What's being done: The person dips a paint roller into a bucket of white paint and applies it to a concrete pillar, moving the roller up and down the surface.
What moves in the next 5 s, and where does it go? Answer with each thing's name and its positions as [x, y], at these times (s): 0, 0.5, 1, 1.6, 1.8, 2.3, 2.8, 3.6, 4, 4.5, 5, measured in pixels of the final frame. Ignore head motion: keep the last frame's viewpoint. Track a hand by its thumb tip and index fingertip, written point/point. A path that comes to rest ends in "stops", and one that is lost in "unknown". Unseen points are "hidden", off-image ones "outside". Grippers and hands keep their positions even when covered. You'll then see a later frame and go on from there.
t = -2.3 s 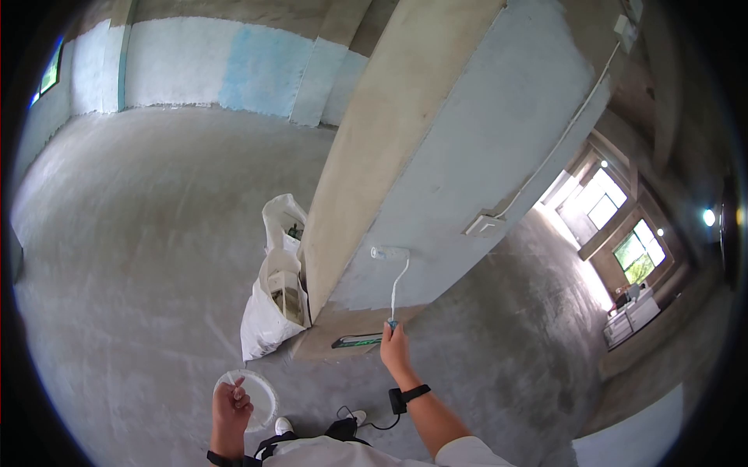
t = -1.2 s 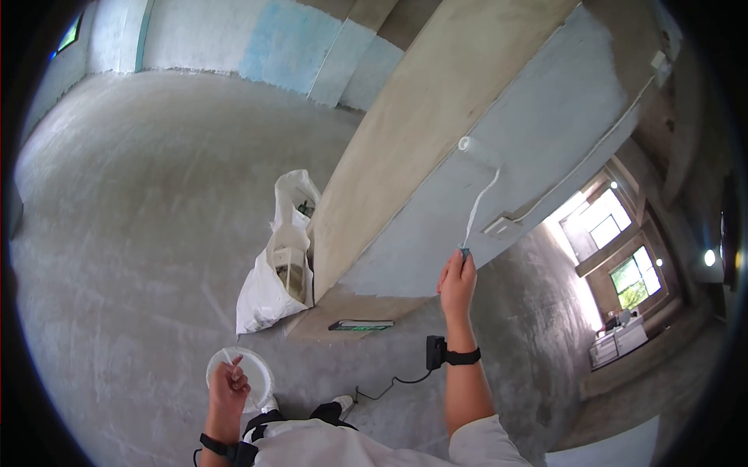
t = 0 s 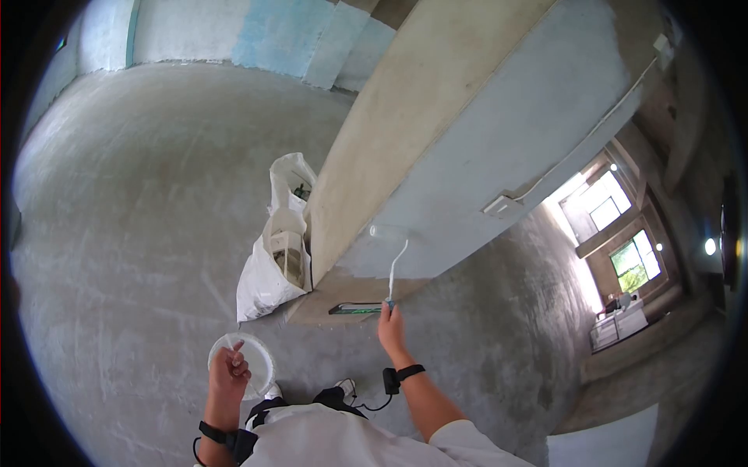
small white paint roller with blue handle: [397, 258] [456, 208] [443, 239] [422, 265] [428, 261] [434, 253] [460, 265] [468, 267] [416, 287] [472, 254] [416, 291]
white paint bucket: [243, 365] [242, 365] [249, 370] [277, 397] [284, 408] [289, 399] [315, 395] [320, 401] [317, 399] [313, 395] [318, 402]
left hand: [233, 353]/[241, 344] [227, 356]/[236, 346] [231, 355]/[242, 345] [239, 389]/[246, 373] [246, 404]/[248, 385] [254, 397]/[251, 377] [281, 390]/[275, 372] [294, 398]/[282, 383] [290, 396]/[277, 379] [279, 393]/[276, 376] [284, 400]/[283, 384]
right hand: [384, 304]/[385, 308] [430, 261]/[427, 267] [433, 286]/[433, 289] [420, 299]/[423, 304] [427, 301]/[430, 303] [437, 287]/[440, 289] [453, 297]/[452, 301] [450, 293]/[443, 298] [409, 311]/[401, 318] [457, 283]/[450, 289] [415, 318]/[410, 325]

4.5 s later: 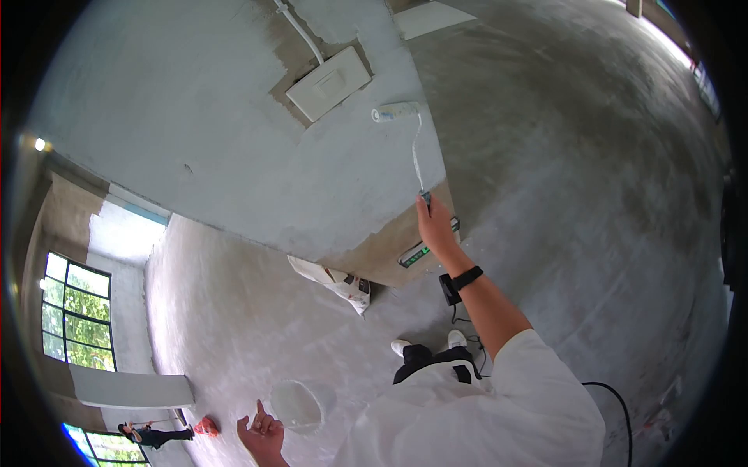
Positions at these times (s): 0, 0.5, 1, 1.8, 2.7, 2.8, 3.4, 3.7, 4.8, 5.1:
small white paint roller with blue handle: [415, 145] [409, 226] [426, 177] [403, 211] [420, 198] [426, 191] [443, 184] [400, 222] [369, 248] [418, 212]
white paint bucket: [300, 405] [304, 410] [308, 406] [307, 404] [308, 409] [308, 408] [311, 405] [308, 407] [309, 427] [317, 430]
left hand: [244, 415]/[257, 401] [248, 419]/[260, 406] [252, 415]/[264, 402] [249, 415]/[262, 402] [245, 420]/[259, 408] [246, 419]/[261, 408] [254, 418]/[268, 406] [254, 424]/[267, 412] [275, 440]/[283, 429] [295, 442]/[300, 433]
right hand: [418, 201]/[422, 211] [425, 261]/[432, 267] [417, 219]/[414, 235] [394, 248]/[388, 267] [405, 235]/[399, 254] [408, 226]/[401, 244] [431, 221]/[425, 238] [390, 255]/[387, 271] [370, 276]/[370, 290] [418, 233]/[416, 250]

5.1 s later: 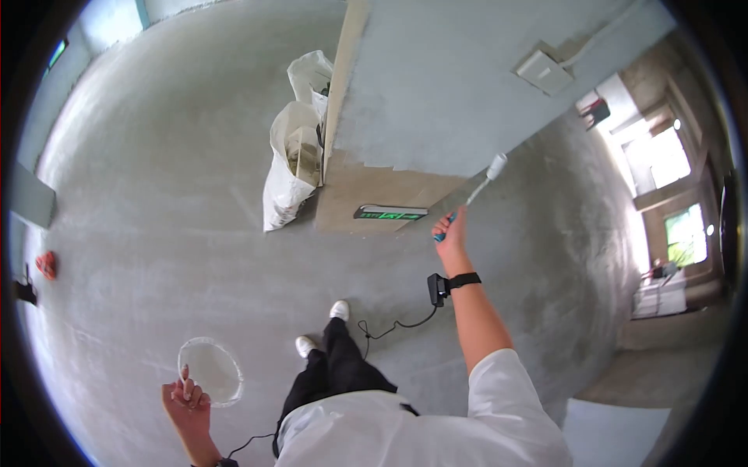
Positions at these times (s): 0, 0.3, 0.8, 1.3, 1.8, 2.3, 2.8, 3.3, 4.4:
small white paint roller with blue handle: [480, 188] [438, 179] [385, 189] [386, 146] [375, 153] [359, 193] [370, 175] [418, 264] [365, 390]
white paint bucket: [210, 371] [235, 353] [250, 329] [264, 332] [262, 332] [255, 334] [249, 343] [214, 366] [284, 442]
left hand: [173, 380]/[184, 367] [206, 363]/[216, 358] [229, 341]/[236, 341] [251, 344]/[256, 342] [257, 346]/[261, 345] [247, 349]/[251, 350] [238, 357]/[241, 357] [205, 374]/[209, 376] [242, 441]/[261, 445]
right hand: [462, 204]/[448, 216] [420, 193]/[406, 204] [376, 228]/[375, 239] [365, 194]/[366, 201] [361, 203]/[359, 212] [352, 228]/[357, 234] [360, 215]/[366, 219] [425, 301]/[428, 308] [430, 415]/[434, 402]

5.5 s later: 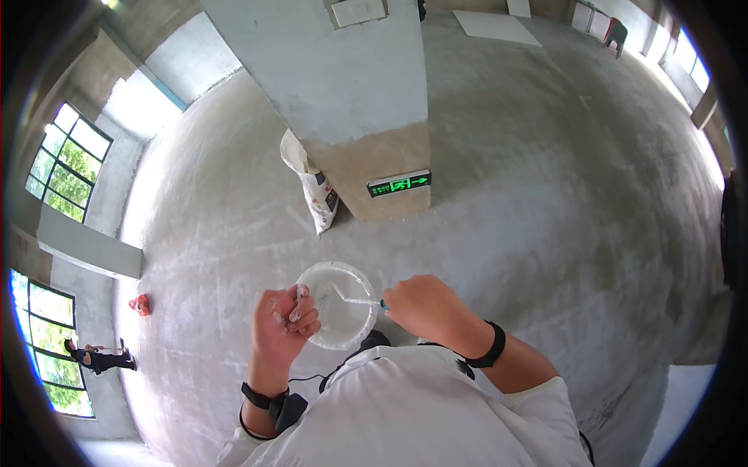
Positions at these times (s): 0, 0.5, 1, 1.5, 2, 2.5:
small white paint roller with blue handle: [348, 300] [363, 312] [358, 320] [362, 309] [327, 308] [280, 297]
white paint bucket: [334, 305] [336, 318] [346, 327] [332, 318] [288, 313] [225, 300]
left hand: [282, 290]/[303, 296] [277, 303]/[294, 305] [288, 316]/[309, 317] [274, 310]/[295, 311] [251, 308]/[263, 307] [212, 296]/[220, 296]
right hand: [394, 313]/[406, 308] [414, 326]/[416, 328] [413, 327]/[413, 328] [427, 315]/[433, 308] [380, 319]/[384, 306] [313, 305]/[319, 297]

